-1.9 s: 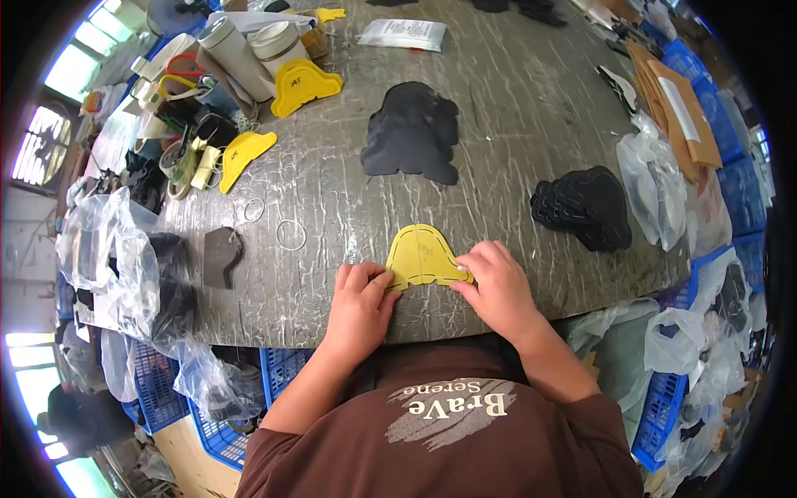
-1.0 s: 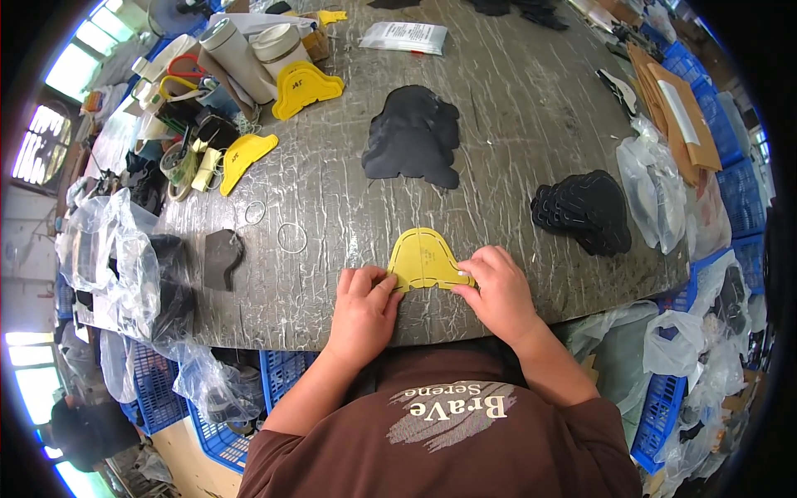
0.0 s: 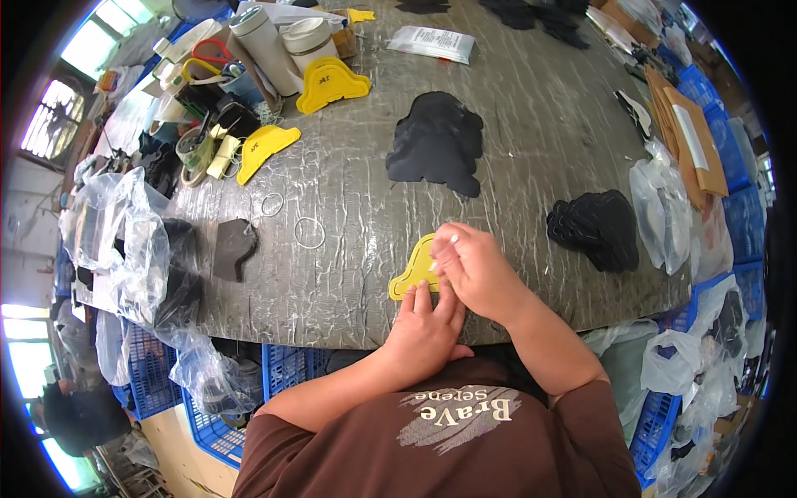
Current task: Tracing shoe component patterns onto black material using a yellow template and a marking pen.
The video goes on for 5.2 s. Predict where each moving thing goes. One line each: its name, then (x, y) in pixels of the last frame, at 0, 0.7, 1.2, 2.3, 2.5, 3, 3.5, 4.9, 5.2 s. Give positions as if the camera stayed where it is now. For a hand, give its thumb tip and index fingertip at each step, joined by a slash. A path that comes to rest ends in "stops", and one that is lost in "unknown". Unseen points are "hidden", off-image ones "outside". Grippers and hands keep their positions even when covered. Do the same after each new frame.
yellow slotted template: (422, 265) (414, 274) (429, 270) (438, 264) stops
white marking pen: (446, 248) (428, 253) (435, 237) (460, 216) (463, 217) (464, 221) (483, 239) (506, 303) (503, 301)
right hand: (432, 250)/(436, 249) (416, 263)/(422, 255) (421, 245)/(426, 240) (444, 220)/(453, 220) (448, 220)/(455, 222) (453, 224)/(458, 223) (473, 239)/(477, 239) (497, 300)/(504, 302) (492, 300)/(500, 301)

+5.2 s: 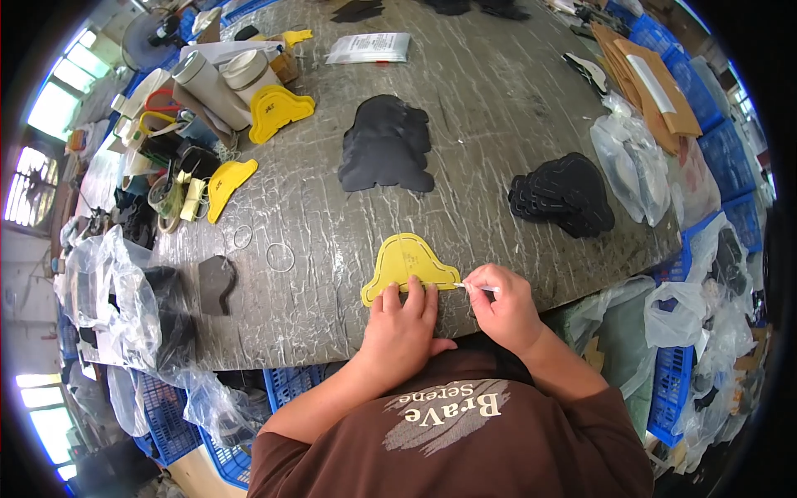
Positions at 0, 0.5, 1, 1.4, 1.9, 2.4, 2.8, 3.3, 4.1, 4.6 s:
yellow slotted template: (408, 264) (418, 271) (424, 259) (424, 258) (412, 268) stops
white marking pen: (478, 288) (474, 279) (394, 299) (395, 301) (421, 283) (430, 278) (433, 274) (438, 273) (454, 270) (473, 273)
left hand: (446, 342)/(429, 289) (404, 269)/(401, 257) (407, 268)/(404, 255) (407, 268)/(405, 254) (409, 269)/(404, 256) stops
right hand: (468, 289)/(475, 288) (460, 281)/(466, 278) (383, 303)/(387, 296) (384, 306)/(391, 302) (407, 289)/(416, 287) (419, 281)/(428, 278) (420, 279)/(430, 275) (425, 277)/(435, 274) (439, 275)/(448, 273) (461, 276)/(468, 274)

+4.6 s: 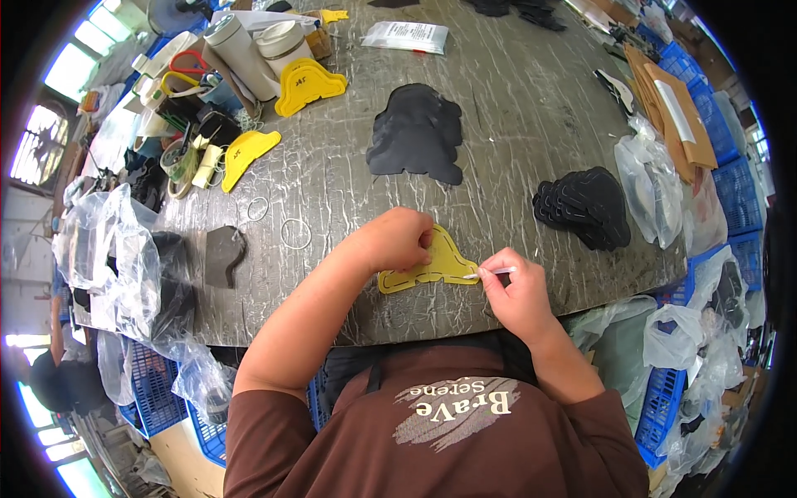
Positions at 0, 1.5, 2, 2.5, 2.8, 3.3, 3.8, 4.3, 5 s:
yellow slotted template: (433, 264) (456, 337) (420, 322) (368, 291) (358, 293) (366, 276) (425, 262) stops
white marking pen: (492, 273) (424, 213) (578, 187) (528, 207) (499, 218) (453, 236) (465, 267) (461, 291) (462, 286)
black shoe piece: hidden (418, 258) (540, 219) (589, 207) (589, 207) (589, 207) hidden hidden hidden
black shoe piece: hidden hidden hidden hidden (391, 195) (417, 228) (427, 225) hidden hidden
stack of black shoe pieces: (416, 133) (416, 133) (416, 133) (414, 128) (393, 150) (409, 170) stops
left hand: (422, 260)/(417, 249) (435, 340)/(432, 328) (398, 321)/(398, 316) (341, 272)/(361, 265) (331, 275)/(356, 268) (331, 265)/(348, 252) (410, 257)/(395, 228) (389, 310)/(386, 284) (389, 307)/(388, 289)
right hand: (479, 274)/(487, 272) (438, 226)/(433, 218) (579, 197)/(578, 182) (403, 151)/(416, 123) (387, 176)/(397, 134) (444, 258)/(452, 227) (453, 285)/(464, 249) (454, 303)/(458, 276) (454, 296)/(458, 274)

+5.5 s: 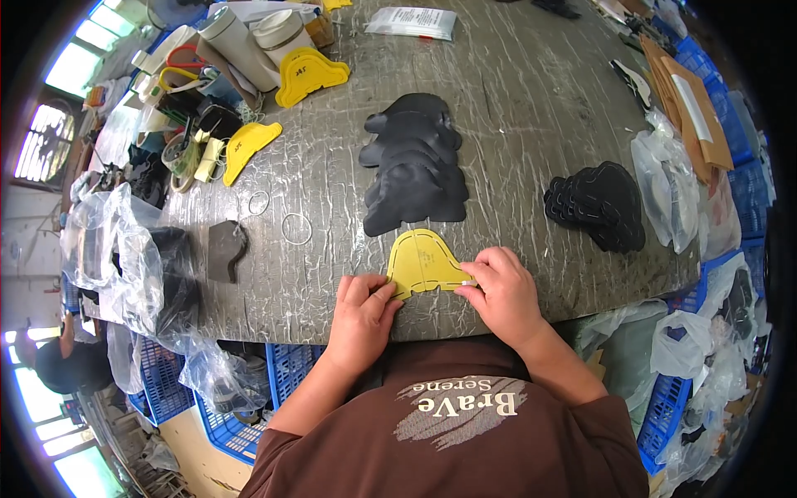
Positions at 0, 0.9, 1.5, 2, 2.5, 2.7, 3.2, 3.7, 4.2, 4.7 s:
yellow slotted template: (425, 261) (426, 261) (427, 259) (424, 261) (401, 270) (401, 270) (411, 267) (423, 260) stops
white marking pen: (468, 283) (468, 282) (470, 281) (478, 264) (409, 264) (410, 265) (418, 240) (431, 216) (444, 211) (450, 220)
left hand: (394, 304)/(392, 287) (411, 311)/(410, 282) (434, 324)/(427, 284) (452, 344)/(440, 285) (455, 346)/(445, 294) (456, 346)/(447, 295) (457, 342)/(443, 284) stops
right hand: (461, 293)/(464, 271) (461, 293)/(466, 272) (462, 293)/(467, 270) (463, 270)/(469, 261) (399, 276)/(402, 271) (400, 277)/(402, 272) (405, 250)/(414, 247) (414, 224)/(422, 224) (430, 218)/(437, 216) (440, 222)/(448, 219)

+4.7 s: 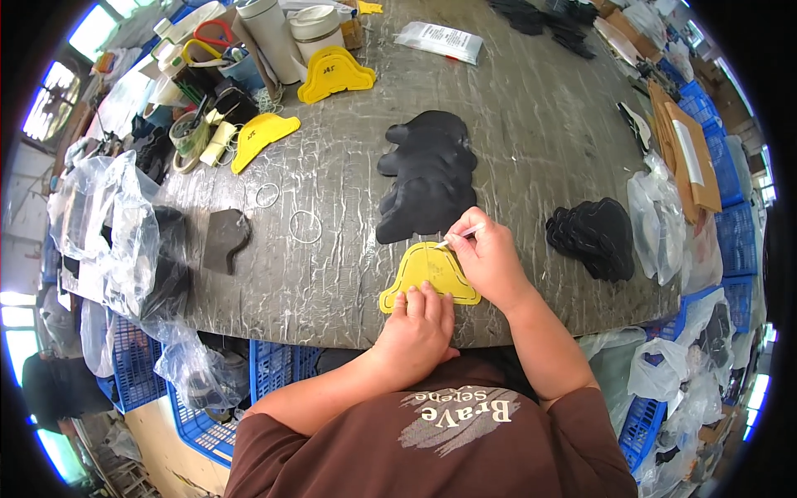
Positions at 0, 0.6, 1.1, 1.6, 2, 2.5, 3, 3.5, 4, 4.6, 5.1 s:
white marking pen: (458, 237) (463, 243) (474, 263) (491, 292) (484, 289) (501, 304) (496, 303) (476, 307) (413, 303) (421, 308) (442, 295)
left hand: (449, 353)/(444, 298) (447, 354)/(443, 297) (446, 356)/(440, 299) (443, 356)/(439, 298) (443, 355)/(439, 299) (442, 355)/(438, 298) (437, 324)/(430, 295) (416, 282)/(417, 268) stops
right hand: (448, 237)/(456, 236) (451, 244)/(455, 243) (464, 261)/(470, 261) (478, 291)/(486, 291) (472, 286)/(479, 286) (490, 302)/(498, 303) (484, 302)/(493, 303) (465, 305)/(474, 305) (401, 308)/(409, 303) (408, 309)/(420, 308) (433, 294)/(442, 293)

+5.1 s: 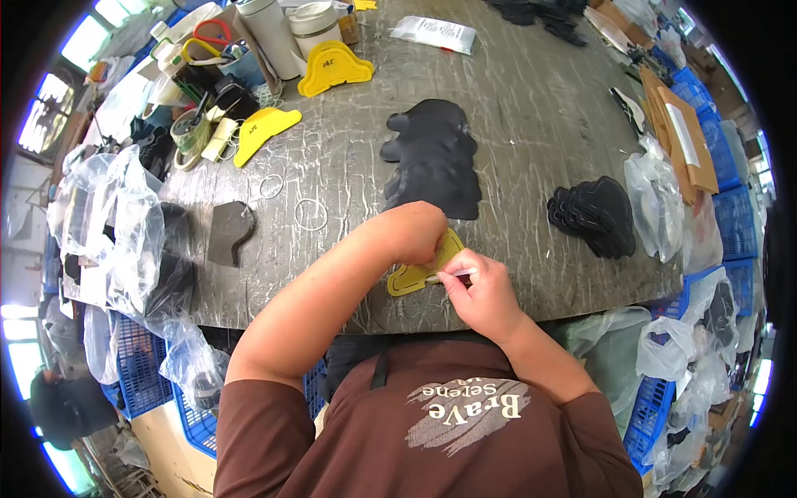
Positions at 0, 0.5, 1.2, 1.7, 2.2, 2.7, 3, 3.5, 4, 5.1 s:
yellow slotted template: (432, 268) (439, 267) (440, 269) (440, 265) (439, 262) (434, 283) (451, 346) (448, 333) (424, 299) (349, 230)
white marking pen: (448, 278) (463, 272) (470, 277) (486, 279) (493, 277) (467, 222) (434, 214) (492, 207) hidden (467, 243)
black shoe piece: hidden hidden hidden hidden hidden (439, 250) (426, 262) (465, 235) (598, 212) (598, 212)
black shoe piece: hidden hidden hidden hidden hidden hidden hidden hidden (433, 194) (439, 229)
left hand: (421, 265)/(425, 254) (426, 268)/(427, 255) (426, 265)/(426, 257) (420, 268)/(419, 255) (416, 275)/(420, 242) (413, 297)/(412, 260) (430, 354)/(434, 339) (423, 340)/(426, 328) (400, 303)/(405, 292) (329, 229)/(330, 220)
right hand: (440, 277)/(449, 275) (454, 273)/(464, 274) (460, 277)/(470, 277) (476, 279)/(483, 279) (483, 277)/(493, 275) (478, 230)/(461, 223) (449, 231)/(439, 223) (502, 223)/(498, 207) (530, 204)/(537, 184) (463, 255)/(458, 247)

